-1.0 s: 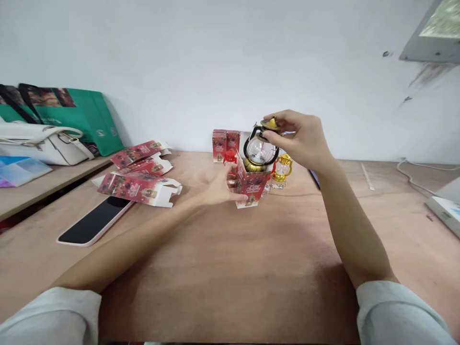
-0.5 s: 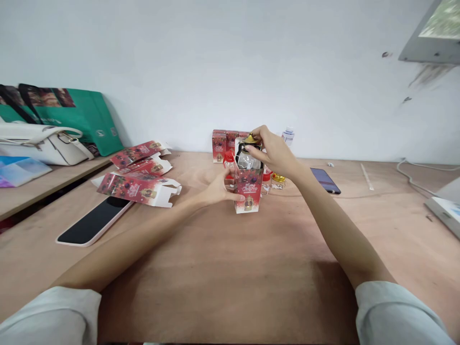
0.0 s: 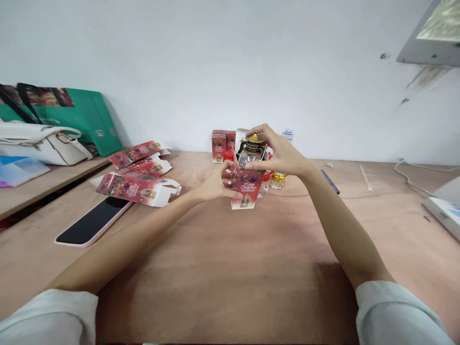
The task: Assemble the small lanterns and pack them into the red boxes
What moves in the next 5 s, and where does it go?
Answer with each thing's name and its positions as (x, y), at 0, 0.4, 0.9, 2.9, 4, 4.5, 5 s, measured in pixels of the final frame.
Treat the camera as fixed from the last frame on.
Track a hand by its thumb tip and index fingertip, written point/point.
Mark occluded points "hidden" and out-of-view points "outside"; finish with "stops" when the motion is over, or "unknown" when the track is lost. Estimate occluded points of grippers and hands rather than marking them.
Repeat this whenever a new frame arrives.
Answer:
black and gold lantern: (252, 155) (251, 156) (251, 168) hidden hidden hidden hidden
red printed box: (247, 188) (247, 187) (248, 194) (250, 200) (250, 195) (260, 111) hidden
left hand: (245, 198)/(241, 169) (246, 200)/(239, 173) (247, 203)/(239, 179) (248, 212)/(241, 176) (251, 209)/(246, 183) (243, 197)/(240, 179) (248, 219)/(254, 208)
right hand: (245, 168)/(246, 139) (246, 167)/(246, 144) (248, 174)/(244, 170) unknown

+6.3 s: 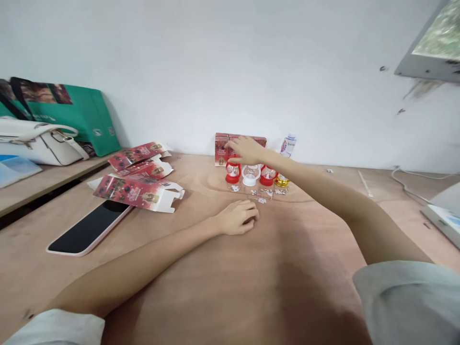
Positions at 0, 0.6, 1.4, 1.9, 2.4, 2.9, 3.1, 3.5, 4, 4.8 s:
red lantern: (233, 170) (229, 158) (246, 201) (256, 195) (258, 205) (249, 218) (252, 221) stops
left hand: (252, 222)/(255, 223) (254, 218)/(257, 215) (254, 211)/(247, 197) (239, 196)/(241, 186) (237, 192)/(237, 188) (225, 188)/(221, 181) (233, 188)/(232, 190) (234, 189)/(233, 190) (234, 189)/(236, 189) (257, 196)/(259, 195)
right hand: (228, 160)/(227, 146) (227, 153)/(226, 152) (245, 214)/(243, 203) (242, 213)/(246, 203) (243, 213)/(245, 204) (242, 229)/(242, 208) (243, 234)/(246, 211) stops

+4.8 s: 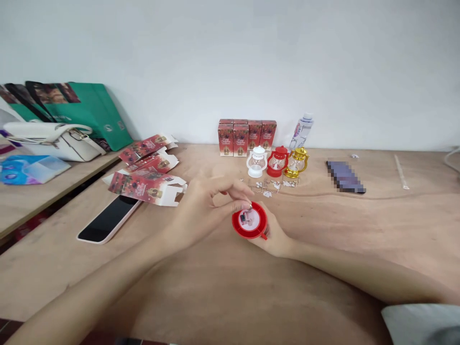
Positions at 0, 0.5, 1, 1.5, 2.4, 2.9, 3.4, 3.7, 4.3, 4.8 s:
red lantern: (250, 220) (249, 221) (251, 218) (250, 224) (253, 217) (255, 217) (253, 218) (249, 223) (249, 214) (259, 204)
button battery: (249, 204) (249, 214) hidden hidden hidden hidden hidden hidden hidden hidden
button battery: hidden hidden hidden (241, 179) (259, 202) (254, 211) hidden hidden hidden hidden
button battery: hidden hidden hidden hidden hidden hidden hidden hidden (237, 170) (264, 195)
left hand: (248, 201)/(250, 200) (245, 209)/(246, 211) (237, 175)/(238, 178) (240, 181)/(243, 182) (262, 197)/(261, 199) (254, 206)/(259, 207) (242, 175)/(244, 176) (236, 175)/(238, 176) (243, 171)/(243, 174) (264, 196)/(267, 202)
right hand: (241, 234)/(244, 213) (242, 235)/(243, 212) (242, 235)/(245, 213) (241, 239)/(243, 216) (242, 234)/(245, 214) (242, 233)/(246, 214) (242, 236)/(245, 214) (241, 242)/(244, 216) (243, 230)/(246, 210) (245, 221)/(247, 196)

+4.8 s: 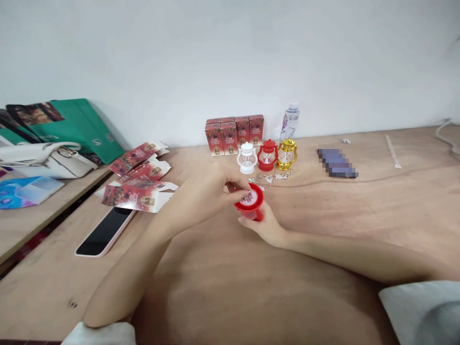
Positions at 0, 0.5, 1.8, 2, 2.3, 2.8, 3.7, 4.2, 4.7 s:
red lantern: (249, 201) (249, 202) (245, 215) (245, 217) (247, 214) (244, 216) (244, 208) stops
white battery cover: (209, 180) (209, 180) (209, 180) (209, 180) (209, 180) (214, 179) (226, 190) (229, 190) (230, 192)
left hand: (248, 193)/(252, 198) (245, 189)/(248, 197) (243, 210)/(253, 206) (241, 211)/(254, 209) (233, 176)/(234, 173) (215, 177)/(216, 176) (234, 190)/(233, 191) (234, 192)/(235, 191) (239, 194)/(245, 188)
right hand: (237, 219)/(238, 194) (237, 221)/(237, 195) (235, 231)/(239, 211) (235, 231)/(237, 209) (236, 232)/(237, 211) (235, 234)/(235, 215) (236, 230)/(234, 206) stops

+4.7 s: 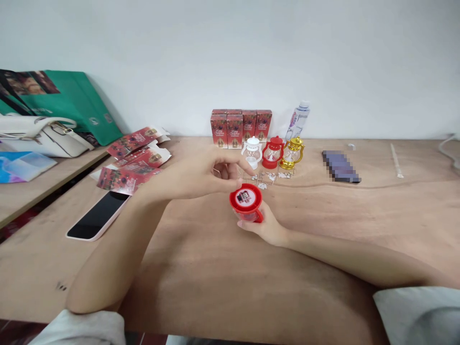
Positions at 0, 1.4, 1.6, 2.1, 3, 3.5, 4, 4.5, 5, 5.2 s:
red lantern: (247, 202) (249, 200) (250, 199) (255, 197) (258, 198) (259, 197) (260, 198) (260, 198) (253, 206) (253, 202)
white battery cover: (242, 184) (245, 190) (247, 190) (255, 191) (258, 193) (259, 193) (261, 195) (261, 195) (255, 203) (255, 199)
left hand: (247, 188)/(252, 182) (244, 190)/(240, 201) (243, 189)/(241, 201) (252, 191)/(248, 204) (252, 188)/(241, 202) (251, 189)/(242, 200) (254, 192)/(243, 206) (251, 193)/(245, 203) (249, 195)/(247, 204) (248, 194)/(249, 201)
right hand: (236, 224)/(235, 198) (237, 220)/(237, 194) (240, 213)/(246, 189) (242, 208)/(252, 188) (243, 209)/(252, 188) (244, 209)/(252, 188) (244, 210)/(254, 189) (244, 209)/(254, 189) (240, 215)/(251, 192) (240, 213)/(250, 192)

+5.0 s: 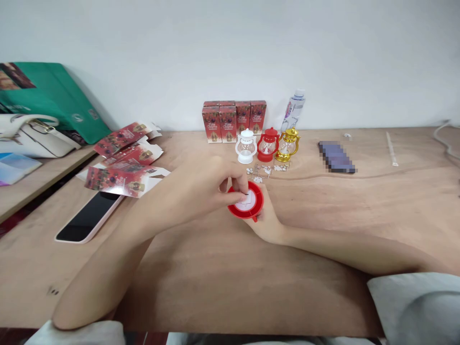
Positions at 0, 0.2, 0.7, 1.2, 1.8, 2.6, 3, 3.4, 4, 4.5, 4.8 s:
white battery cover: (247, 198) (248, 194) (243, 200) (239, 202) (246, 200) (249, 196) (250, 194) (247, 208) (249, 206) (253, 194) (246, 201)
left hand: (241, 190)/(239, 199) (239, 189)/(241, 196) (236, 192)/(236, 203) (230, 192)/(227, 206) (244, 197)/(236, 207) unknown
right hand: (234, 211)/(245, 187) (234, 209)/(243, 186) (232, 213)/(242, 189) (231, 214)/(239, 192) (233, 215)/(238, 193) (233, 212)/(239, 189) (233, 212)/(240, 190) (233, 225)/(239, 199) (231, 222)/(236, 196) (235, 217)/(239, 197) (233, 222)/(238, 198)

